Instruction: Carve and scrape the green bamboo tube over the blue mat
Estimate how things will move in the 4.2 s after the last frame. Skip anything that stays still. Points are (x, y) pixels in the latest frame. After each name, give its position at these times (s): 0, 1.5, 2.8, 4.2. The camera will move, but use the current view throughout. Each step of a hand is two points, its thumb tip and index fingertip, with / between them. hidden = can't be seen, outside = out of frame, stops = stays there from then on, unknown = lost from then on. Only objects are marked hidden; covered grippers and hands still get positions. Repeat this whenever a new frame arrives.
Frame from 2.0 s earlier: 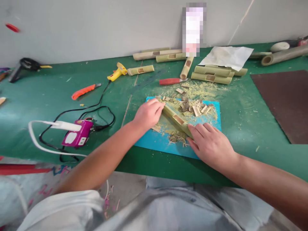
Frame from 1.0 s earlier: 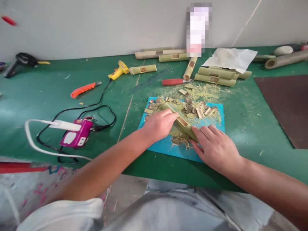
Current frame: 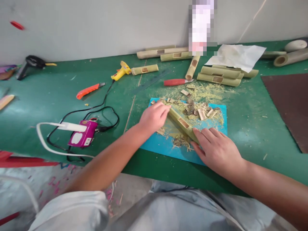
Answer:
right hand: (194, 141)/(194, 131) (200, 125)/(201, 119) (184, 117)/(188, 114) (194, 132)/(195, 132)

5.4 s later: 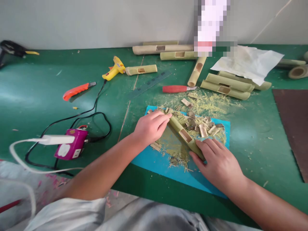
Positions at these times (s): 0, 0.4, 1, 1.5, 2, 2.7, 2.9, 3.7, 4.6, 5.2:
left hand: (167, 120)/(172, 116) (167, 120)/(170, 116) (167, 121)/(170, 118) (167, 123)/(171, 119) (172, 128)/(176, 124) (173, 127)/(176, 123) (172, 127)/(175, 125) (173, 129)/(177, 126) (172, 129)/(175, 126) (170, 127)/(174, 125)

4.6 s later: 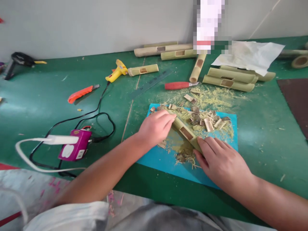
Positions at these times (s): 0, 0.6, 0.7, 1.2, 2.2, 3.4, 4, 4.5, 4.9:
left hand: (177, 124)/(179, 122) (175, 122)/(178, 121) (174, 122)/(177, 121) (174, 121)/(176, 119) (176, 124)/(178, 122) (178, 133)/(183, 129) (178, 131)/(181, 128) stops

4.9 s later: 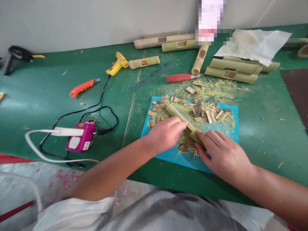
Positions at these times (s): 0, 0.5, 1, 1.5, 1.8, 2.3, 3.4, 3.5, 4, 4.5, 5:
left hand: (178, 120)/(182, 118) (177, 118)/(179, 117) (173, 111)/(177, 110) (170, 110)/(172, 106) (170, 110)/(173, 107) (170, 109)/(172, 109) (168, 109)/(170, 109) (168, 108)/(171, 108) (172, 110)/(175, 107) (172, 112)/(176, 108) (173, 110)/(176, 110)
right hand: (198, 143)/(198, 134) (198, 143)/(197, 134) (198, 142)/(198, 134) (199, 142)/(197, 133) (198, 142)/(197, 133) (199, 141)/(197, 137) (197, 143)/(198, 135) (196, 144)/(197, 135) (196, 139)/(194, 127) stops

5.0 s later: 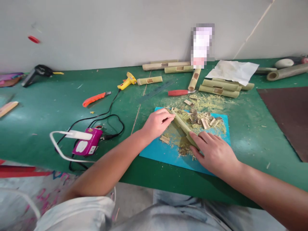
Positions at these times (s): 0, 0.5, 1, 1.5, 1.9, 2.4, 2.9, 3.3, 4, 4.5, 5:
left hand: (173, 118)/(176, 118) (170, 114)/(172, 112) (174, 117)/(176, 118) (176, 120)/(177, 120) (180, 125)/(182, 125) (179, 126)/(181, 125) (178, 125)/(180, 124) (180, 126)/(182, 124) (179, 126)/(181, 124) (180, 127)/(182, 125) (180, 128)/(182, 127)

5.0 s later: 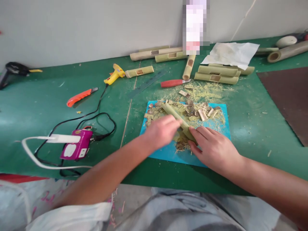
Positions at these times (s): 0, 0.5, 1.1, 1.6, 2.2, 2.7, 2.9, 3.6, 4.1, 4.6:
left hand: (176, 122)/(179, 120) (175, 120)/(178, 119) (175, 119)/(177, 118) (175, 120)/(177, 118) (177, 120)/(179, 119) (177, 121)/(179, 120) (177, 122)/(180, 120) (176, 120)/(178, 120) (177, 120)/(178, 121) (171, 113)/(172, 113)

